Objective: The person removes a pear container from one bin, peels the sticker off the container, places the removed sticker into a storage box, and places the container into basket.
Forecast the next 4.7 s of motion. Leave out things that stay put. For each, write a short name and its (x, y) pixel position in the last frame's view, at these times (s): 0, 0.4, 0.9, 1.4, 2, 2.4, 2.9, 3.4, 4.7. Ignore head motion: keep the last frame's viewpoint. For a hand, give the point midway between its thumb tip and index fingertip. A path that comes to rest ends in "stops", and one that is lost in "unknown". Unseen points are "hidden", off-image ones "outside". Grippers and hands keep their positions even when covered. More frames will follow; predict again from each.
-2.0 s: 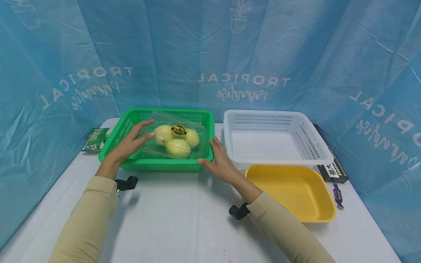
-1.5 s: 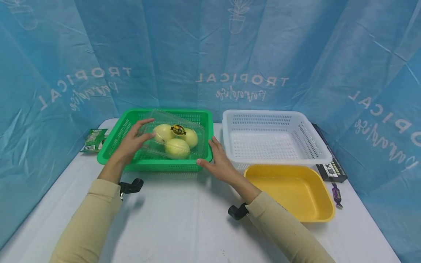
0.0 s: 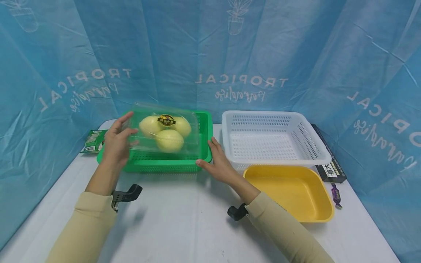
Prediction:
clear plastic container of pears: (164, 130) (161, 128) (161, 132) (159, 148) (158, 172) (158, 185) (159, 198) (163, 205) (174, 203)
black and gold sticker: (166, 121) (162, 117) (161, 120) (159, 136) (159, 159) (160, 172) (161, 185) (163, 192) (175, 190)
left hand: (131, 120) (123, 119) (118, 124) (113, 142) (109, 167) (110, 180) (112, 192) (117, 199) (134, 197)

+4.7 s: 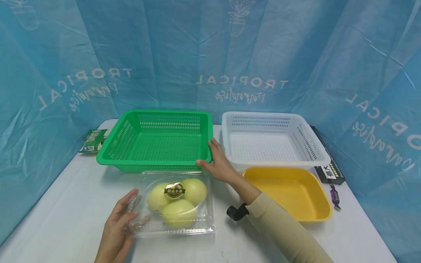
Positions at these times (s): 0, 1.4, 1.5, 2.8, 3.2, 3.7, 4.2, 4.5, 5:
clear plastic container of pears: (174, 203) (188, 201) (188, 201) (189, 199) (189, 199) (188, 199) (188, 199) hidden hidden
black and gold sticker: (174, 191) (188, 189) stops
left hand: (134, 197) (154, 195) (155, 194) (156, 190) (157, 190) unknown

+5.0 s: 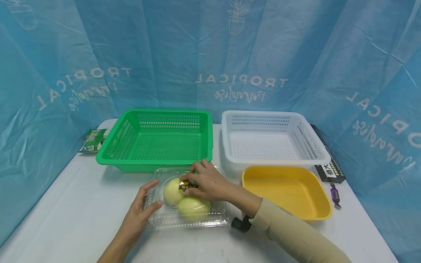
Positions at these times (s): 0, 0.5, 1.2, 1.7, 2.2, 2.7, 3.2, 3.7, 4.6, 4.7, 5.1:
black and gold sticker: (187, 186) (188, 185) (188, 185) (189, 185) (189, 186) (191, 183) (216, 173) (246, 171) (273, 182) (274, 184) (277, 188)
right hand: (179, 186) (180, 186) (181, 186) (182, 187) (185, 187) (187, 184) (211, 175) (241, 173) (270, 185) (272, 186) (276, 189)

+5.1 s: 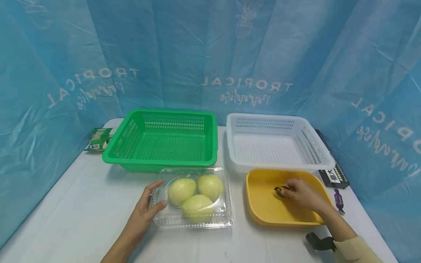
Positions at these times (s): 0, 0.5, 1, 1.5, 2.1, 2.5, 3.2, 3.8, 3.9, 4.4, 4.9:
right hand: (280, 192) (277, 195) (275, 196) (275, 193) (286, 183) (300, 167) (312, 151) stops

